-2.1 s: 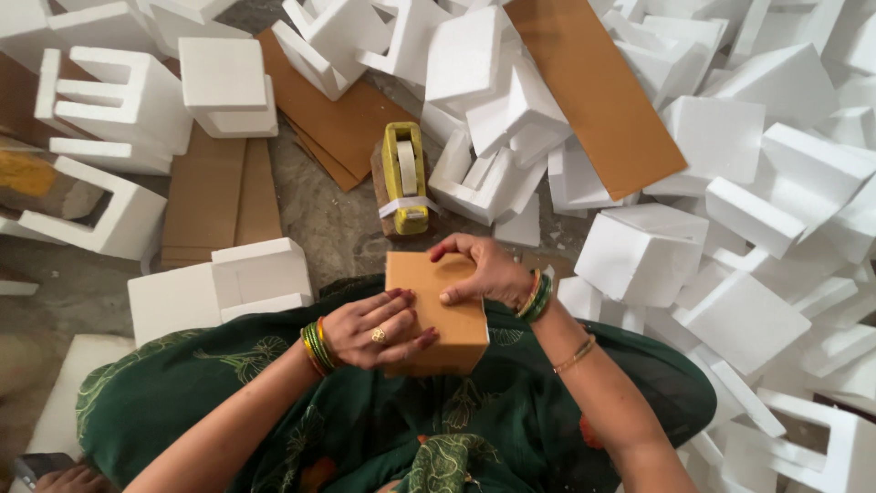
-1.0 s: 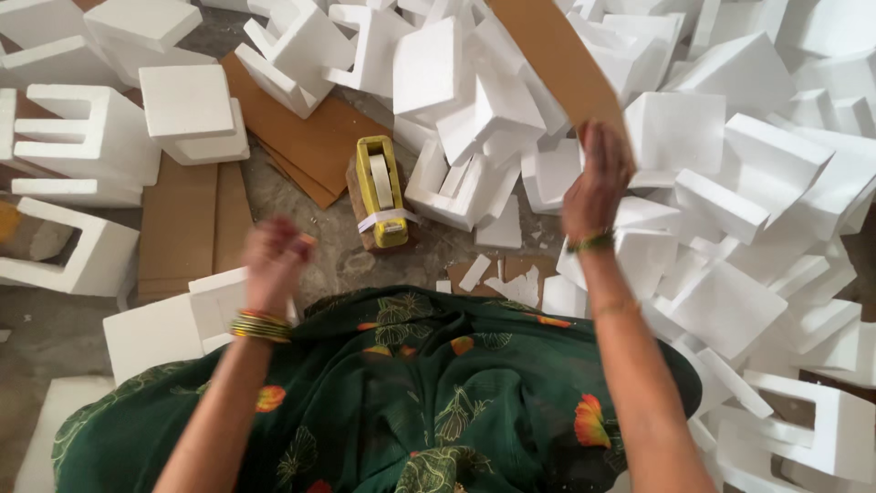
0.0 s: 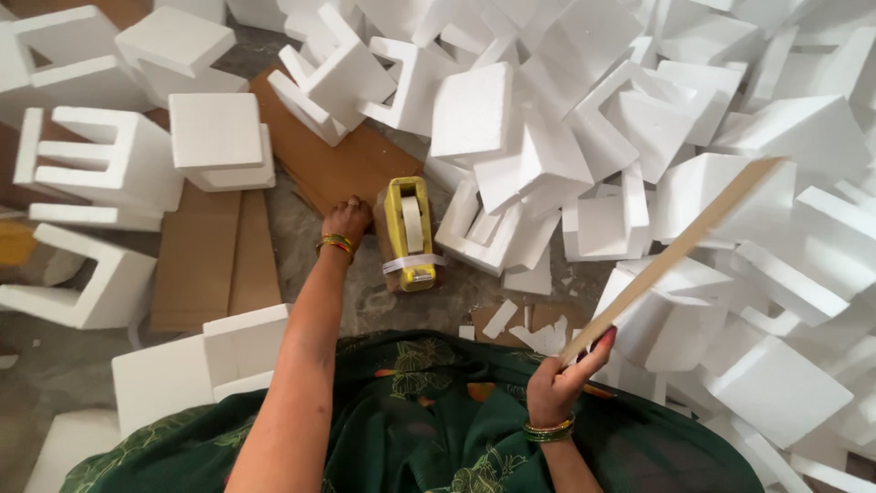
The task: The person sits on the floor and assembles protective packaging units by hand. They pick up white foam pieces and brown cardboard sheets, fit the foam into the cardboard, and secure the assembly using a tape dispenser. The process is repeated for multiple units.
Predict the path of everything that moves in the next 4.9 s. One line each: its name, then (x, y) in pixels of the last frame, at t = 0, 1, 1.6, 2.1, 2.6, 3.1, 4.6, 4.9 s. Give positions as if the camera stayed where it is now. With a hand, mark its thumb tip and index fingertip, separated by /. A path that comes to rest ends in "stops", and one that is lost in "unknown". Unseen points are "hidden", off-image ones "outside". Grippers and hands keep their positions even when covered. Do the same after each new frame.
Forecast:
long brown cardboard strip: (671, 260) (580, 361) stops
long brown cardboard strip: (335, 157) (333, 150) (239, 151) (400, 419) (410, 399) (384, 446) outside outside
white U-shaped foam piece: (472, 112) (472, 112) (472, 112) (510, 153) (486, 274) (439, 392) (396, 425) (297, 421)
white foam piece: (534, 167) (534, 167) (534, 167) (534, 167) (617, 315) outside outside (559, 404)
left hand: (360, 217)/(361, 209) (349, 192)/(345, 187) (227, 178)/(186, 119) (254, 446)/(271, 420) (344, 451)/(343, 419) (346, 457)/(344, 425) (379, 475)/(390, 462) outside/(255, 488)
right hand: (559, 356)/(612, 330) (510, 350)/(506, 333) (514, 233)/(516, 206) (556, 185)/(531, 160) (512, 365)/(529, 351) (416, 459)/(423, 408) (445, 439)/(425, 439) (474, 359)/(476, 337)

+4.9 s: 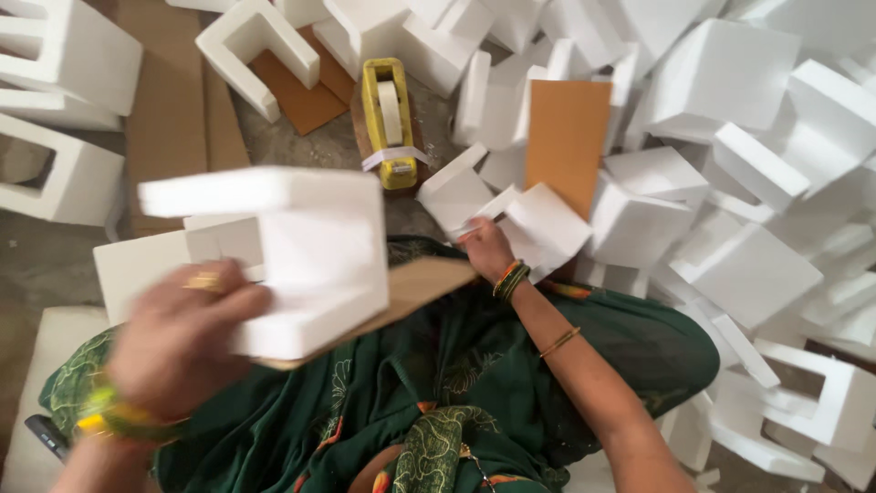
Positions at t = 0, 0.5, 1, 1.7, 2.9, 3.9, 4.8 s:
long brown cardboard strip: (565, 148) (565, 148) (565, 148) (565, 148) (565, 148) (411, 231) (404, 227)
long brown cardboard strip: (411, 290) (412, 250) (403, 217) (420, 273) (407, 260) hidden (395, 298)
white U-shaped foam piece: (294, 260) (271, 276) (371, 353) (402, 226) (394, 219) (368, 215) (392, 239)
white foam piece: (542, 230) (510, 252) stops
left hand: (243, 346)/(261, 305) (293, 340)/(286, 335) (385, 454)/(364, 408) (403, 254)/(407, 250) (385, 263)/(389, 236) (367, 228)/(384, 208) (377, 232)/(365, 232)
right hand: (465, 234)/(467, 215) (462, 192)/(426, 209) (431, 205)/(423, 211) (404, 207)/(412, 187) (488, 172)/(525, 149) (427, 205)/(425, 197) (410, 230)/(417, 219)

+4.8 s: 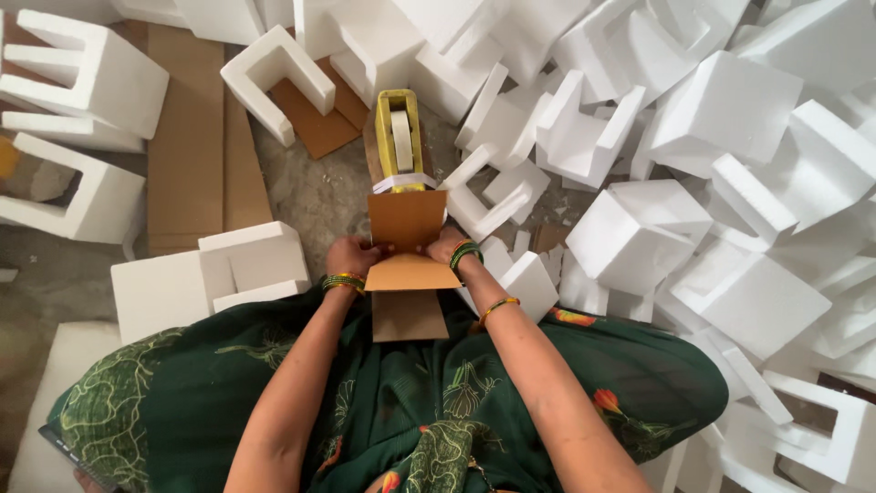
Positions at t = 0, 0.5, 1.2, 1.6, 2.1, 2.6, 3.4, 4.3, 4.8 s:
long brown cardboard strip: (409, 246) (407, 237) (409, 237) (408, 238) (405, 237) (411, 234) (400, 276) (398, 268) (398, 267)
white U-shaped foam piece: (397, 256) (407, 264) (409, 263) (408, 267) (401, 270) (405, 272) (402, 280) (401, 290) (400, 292)
left hand: (382, 250)/(370, 250) (385, 242)/(369, 237) (388, 238)/(373, 213) (381, 235)/(368, 232) (372, 232)/(366, 232) (378, 230)/(377, 229) (385, 267)/(386, 247) (360, 242)/(376, 243) (363, 246)/(374, 237)
right hand: (415, 248)/(422, 238) (415, 247)/(428, 236) (415, 227)/(425, 214) (419, 236)/(436, 233) (434, 240)/(441, 240) (436, 231)/(438, 221) (409, 265)/(413, 243) (415, 246)/(439, 221) (413, 238)/(411, 232)

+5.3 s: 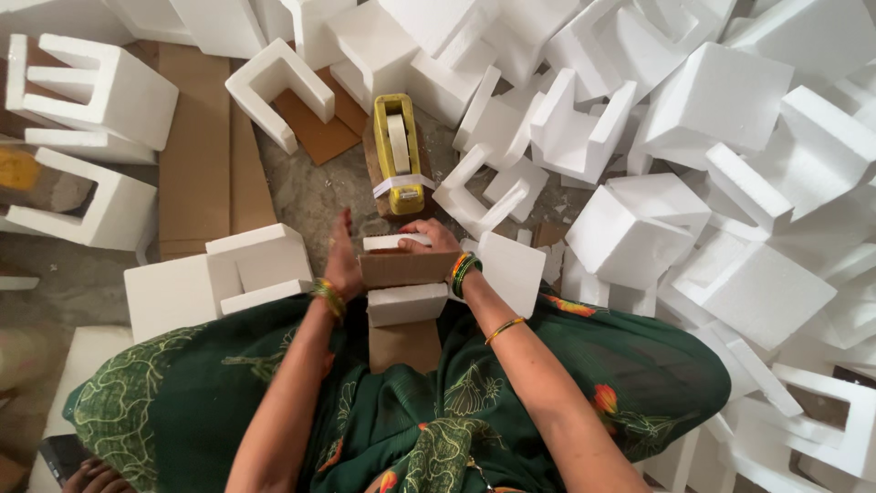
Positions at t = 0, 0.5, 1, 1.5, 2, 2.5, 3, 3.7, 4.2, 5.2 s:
long brown cardboard strip: (408, 266) (406, 284) (398, 271) (401, 299) (425, 181) (435, 141) (395, 215) (152, 162) stops
white U-shaped foam piece: (407, 292) (402, 259) (401, 279) (399, 258) (407, 283) (422, 259) (399, 281) (390, 246) (392, 245) (407, 255)
left hand: (385, 257)/(349, 211) (379, 270)/(378, 210) (381, 245)/(384, 226) (381, 238)/(380, 221) (372, 232)/(374, 217) (370, 238)/(366, 213) (370, 238)/(364, 209) (290, 192)/(306, 188) (378, 242)/(371, 227) (363, 241)/(379, 201)
right hand: (398, 244)/(402, 230) (399, 243)/(403, 229) (400, 235)/(410, 213) (380, 302)/(420, 307) (444, 212)/(437, 211) (461, 185)/(459, 163) (409, 302)/(418, 254) (425, 280)/(418, 262) (424, 270)/(422, 248) (614, 253)/(617, 243)

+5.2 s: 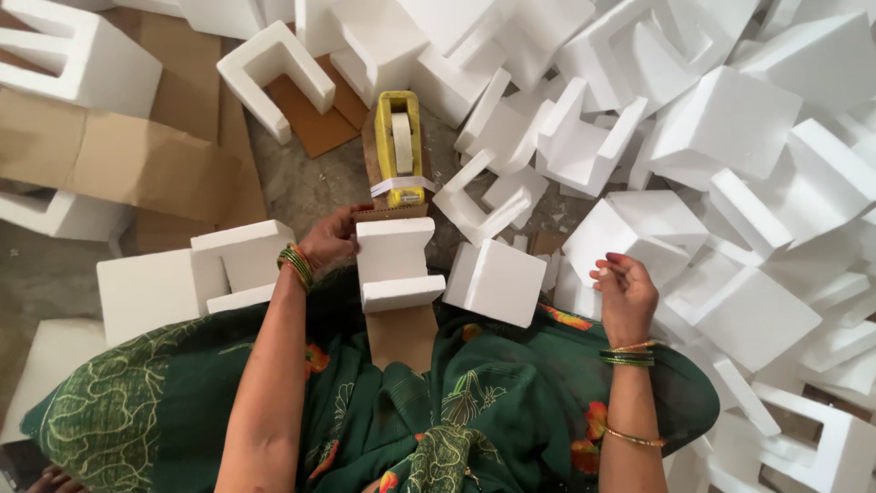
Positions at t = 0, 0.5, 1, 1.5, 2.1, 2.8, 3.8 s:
white U-shaped foam piece: (398, 263) (387, 250) (385, 251) (383, 248) (383, 248) (379, 255) (383, 289)
white foam cube: (632, 240) (632, 240) (632, 240) (632, 240) (683, 232) (649, 276) hidden
short tan cardboard sheet: hidden hidden hidden hidden (579, 250) (660, 176) (425, 243)
left hand: (354, 248)/(371, 207) (367, 243)/(362, 198) (355, 246)/(331, 195) (348, 236)/(326, 192) (342, 236)/(327, 199) (368, 249)/(349, 208) (383, 245)/(388, 247)
right hand: (605, 268)/(608, 258) (660, 291)/(671, 263) (531, 234)/(518, 227) (562, 232)/(562, 229) (602, 225)/(610, 212) (787, 121)/(784, 139) (506, 216)/(520, 191)

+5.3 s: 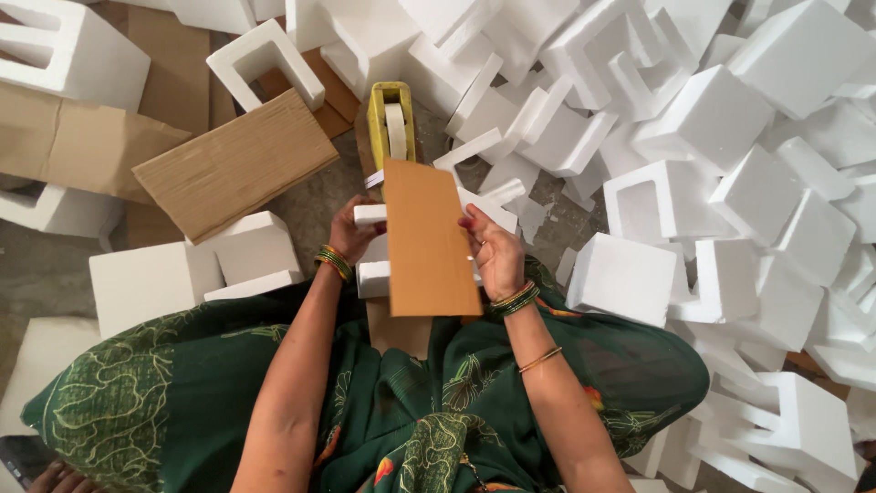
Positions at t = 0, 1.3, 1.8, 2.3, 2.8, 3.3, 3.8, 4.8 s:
white U-shaped foam piece: (372, 251) (377, 261) (390, 253) (394, 252) (376, 265) (384, 269) (385, 259) (424, 266)
short orange-brown cardboard sheet: (428, 240) (385, 218) (410, 236) (405, 232) (391, 253) (386, 255) (395, 261) (421, 267)
left hand: (388, 226)/(380, 211) (380, 231)/(374, 212) (380, 246)/(383, 211) (384, 232)/(379, 210) (376, 244)/(370, 220) (373, 251)/(369, 223) (373, 241)/(366, 219) (402, 242)/(403, 218)
right hand: (484, 230)/(468, 211) (351, 296)/(388, 240) (352, 278)/(379, 269) (443, 224)/(454, 231) (409, 269)/(419, 259) (408, 271)/(419, 270) (403, 241)/(418, 206) (427, 237)/(426, 219)

